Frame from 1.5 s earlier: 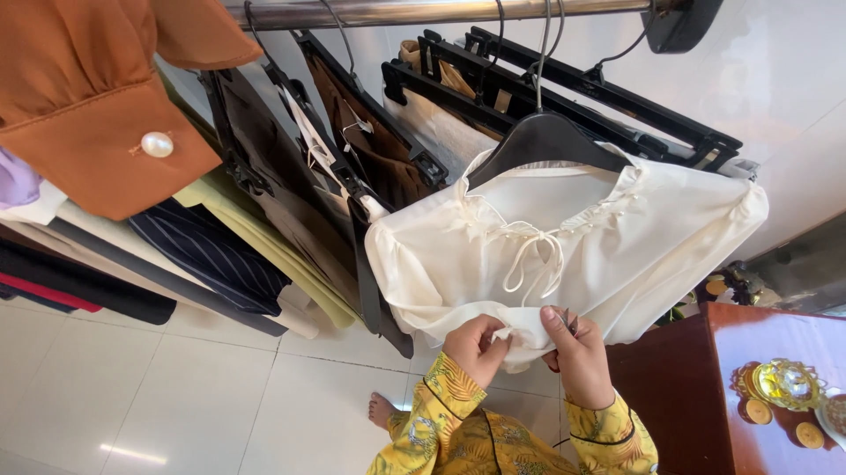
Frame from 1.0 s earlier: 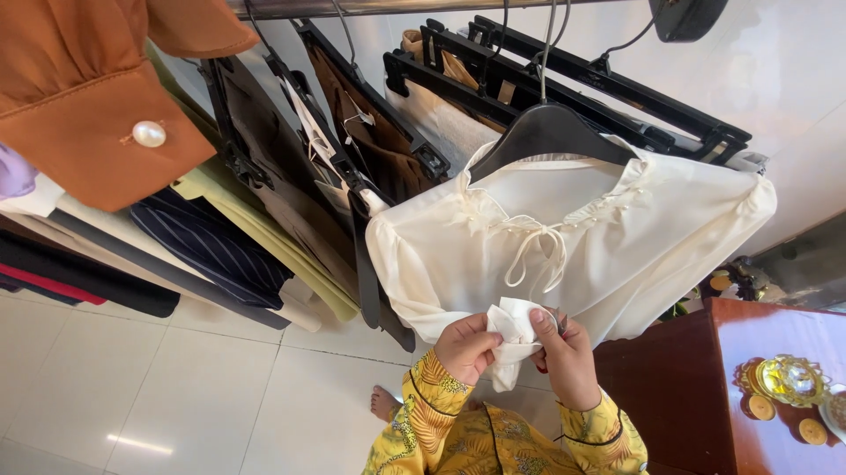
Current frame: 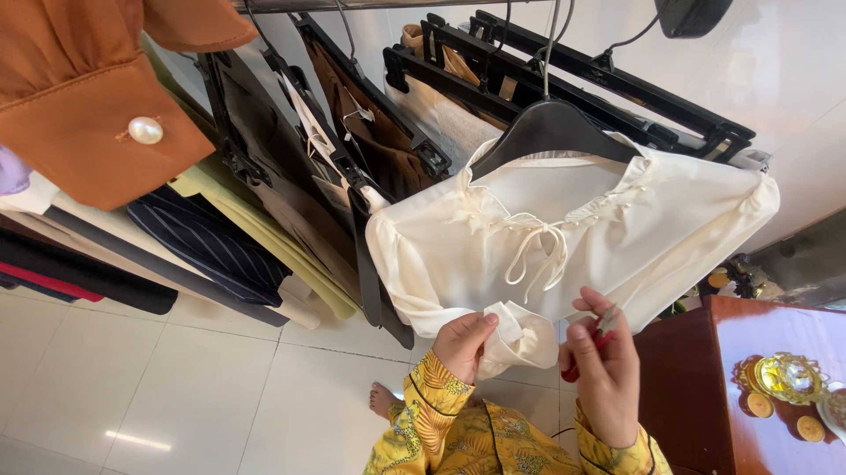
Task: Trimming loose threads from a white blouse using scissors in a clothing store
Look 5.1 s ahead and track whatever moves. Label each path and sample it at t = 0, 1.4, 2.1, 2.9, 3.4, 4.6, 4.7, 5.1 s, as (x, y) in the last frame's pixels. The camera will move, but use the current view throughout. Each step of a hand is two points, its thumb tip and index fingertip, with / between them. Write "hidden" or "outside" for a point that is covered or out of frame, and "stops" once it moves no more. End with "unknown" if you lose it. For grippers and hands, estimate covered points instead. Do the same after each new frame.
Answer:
red-handled thread scissors: (594, 340) (553, 345) (545, 369) (535, 357) (549, 352) (539, 353) (541, 351) (541, 359)
left hand: (492, 316)/(492, 338) (501, 327)/(492, 352) (487, 329)/(492, 319) (495, 344)/(488, 329) (497, 342)/(488, 328) (505, 346)/(495, 332) stops
right hand: (576, 330)/(578, 296) (541, 346)/(541, 336) (515, 362)/(521, 360) (523, 360)/(525, 349) (548, 357)/(542, 347) (531, 355)/(531, 345) (534, 353)/(532, 345) (530, 359)/(534, 348)

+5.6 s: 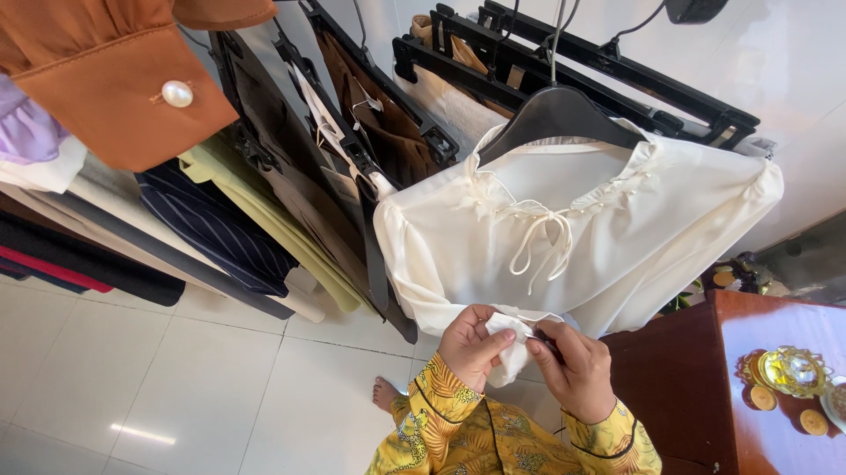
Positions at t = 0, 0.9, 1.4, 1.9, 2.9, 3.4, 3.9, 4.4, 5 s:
red-handled thread scissors: (546, 343) (578, 339) (590, 333) (579, 333) (574, 338) (615, 305) (604, 322) (591, 339) (573, 341)
left hand: (511, 332)/(500, 320) (508, 330)/(496, 319) (517, 339)/(508, 342) (533, 349)/(509, 301) (503, 312)/(509, 333) (533, 341)/(513, 292) (515, 326)/(525, 325) (498, 299)/(512, 309) (491, 304)/(483, 296)
right hand: (534, 344)/(539, 332) (573, 341)/(565, 329) (563, 320)/(555, 318) (550, 322)/(545, 324) (537, 342)/(540, 334) (582, 314)/(594, 311) (586, 318)/(586, 304) (559, 339)/(552, 322) (539, 333)/(543, 333)

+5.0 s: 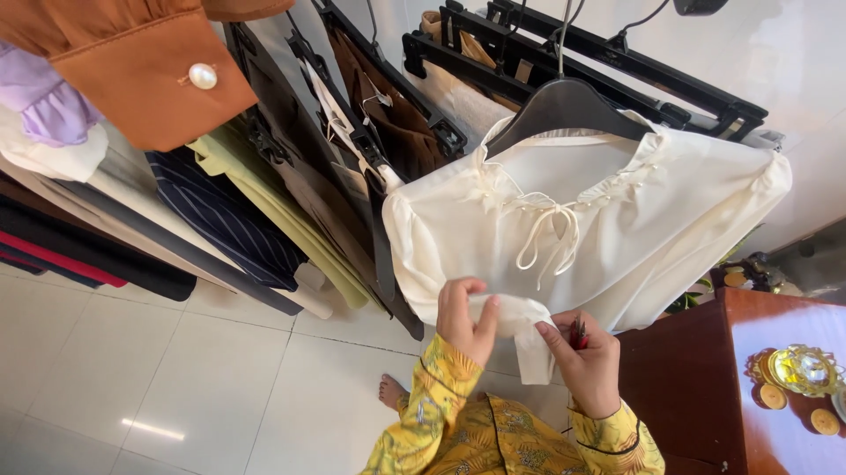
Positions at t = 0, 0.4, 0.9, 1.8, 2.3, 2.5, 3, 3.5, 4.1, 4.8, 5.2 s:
left hand: (496, 298)/(488, 291) (547, 354)/(530, 318) (515, 327)/(521, 324) (531, 329)/(516, 327) (524, 326)/(532, 331) (520, 328)/(531, 332) (526, 333)/(530, 340) (536, 331)/(536, 345) (537, 326)/(541, 333) (528, 314)/(529, 316) (527, 316)/(528, 316)
right hand: (543, 328)/(547, 329) (540, 330)/(533, 337) (542, 328)/(539, 320) (549, 323)/(542, 333) (544, 325)/(538, 331) (538, 328)/(534, 329) (541, 329)/(537, 326) (546, 330)/(542, 328) (547, 326)/(542, 325) (571, 315)/(556, 301) (565, 335)/(555, 324)

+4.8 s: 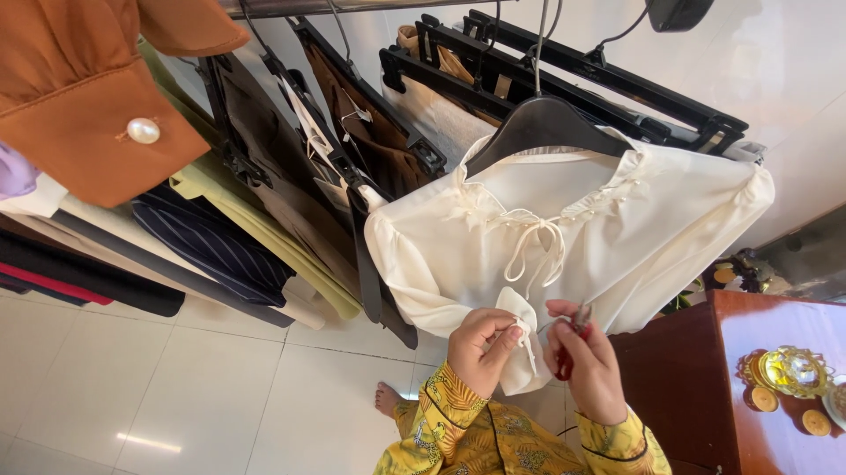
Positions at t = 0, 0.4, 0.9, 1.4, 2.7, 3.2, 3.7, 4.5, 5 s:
red-handled thread scissors: (574, 339) (558, 346) (546, 346) (546, 350) (550, 345) (561, 350) (563, 347) (555, 350) (656, 332)
left hand: (517, 328)/(518, 329) (515, 330)/(516, 329) (519, 337)/(521, 335) (521, 342)/(524, 340) (517, 343)/(520, 338) (516, 343)/(519, 346) (515, 345)/(520, 349) (503, 359)/(495, 353) (445, 373)/(428, 355)
right hand: (560, 326)/(545, 312) (554, 349)/(544, 336) (532, 350)/(538, 338) (533, 352)/(539, 344) (541, 347)/(540, 341) (535, 342)/(533, 351) (538, 343)/(532, 353) (542, 342)/(543, 368) (647, 321)/(639, 315)

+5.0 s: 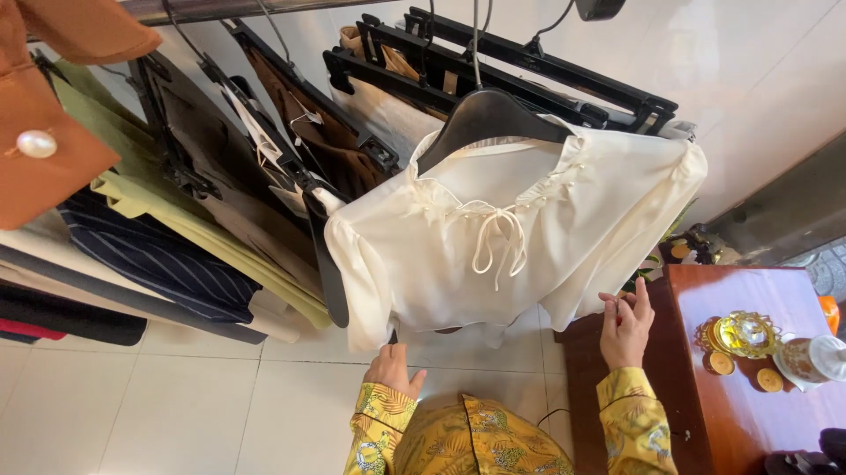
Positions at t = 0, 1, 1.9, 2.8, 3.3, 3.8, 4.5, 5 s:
red-handled thread scissors: (617, 313) (564, 353) (531, 348) (530, 355) (533, 351) (529, 344) (536, 322) (539, 314)
left hand: (422, 374)/(403, 358) (498, 367)/(491, 334) (456, 316)/(468, 306) (466, 322)/(481, 316) (438, 312)/(473, 311) (427, 304)/(467, 302) (492, 348)/(495, 321) (471, 335)/(468, 301)
right hand: (608, 303)/(600, 298) (571, 331)/(536, 314) (508, 356)/(503, 318) (499, 357)/(494, 322) (499, 349)/(501, 310) (506, 340)/(500, 337) (512, 322)/(504, 326) (509, 313)/(513, 303)

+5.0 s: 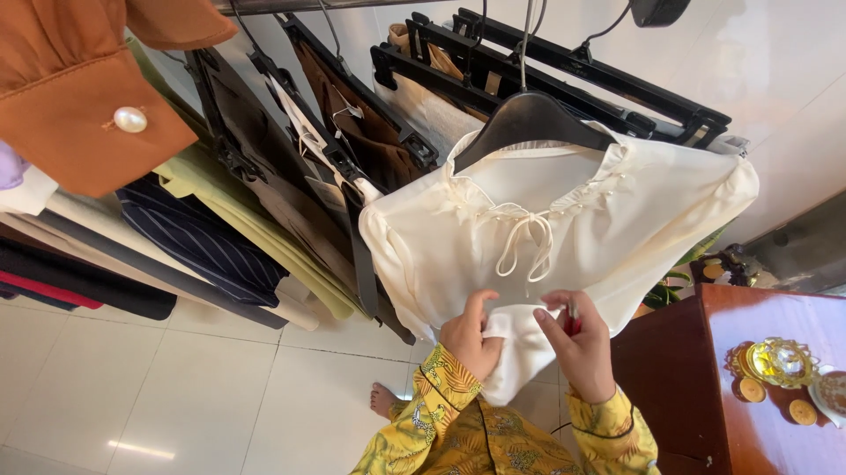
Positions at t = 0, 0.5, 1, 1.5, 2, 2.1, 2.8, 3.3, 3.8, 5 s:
red-handled thread scissors: (568, 318) (530, 341) (555, 326) (552, 329) (550, 332) (550, 332) (545, 332) (549, 343) (546, 341) (561, 340)
left hand: (496, 333)/(496, 299) (483, 328)/(493, 289) (502, 328)/(513, 331) (522, 332)/(525, 334) (519, 329)/(524, 337) (519, 330)/(523, 337) (519, 323)/(526, 323) (520, 325)/(522, 328) (522, 327)/(522, 326) (522, 332)/(525, 328)
right hand: (537, 314)/(542, 305) (511, 338)/(513, 322) (534, 325)/(530, 335) (533, 327)/(529, 336) (532, 329)/(528, 344) (532, 328)/(528, 344) (525, 335)/(522, 332) (543, 345)/(538, 337) (539, 344)/(538, 338) (563, 342)/(541, 334)

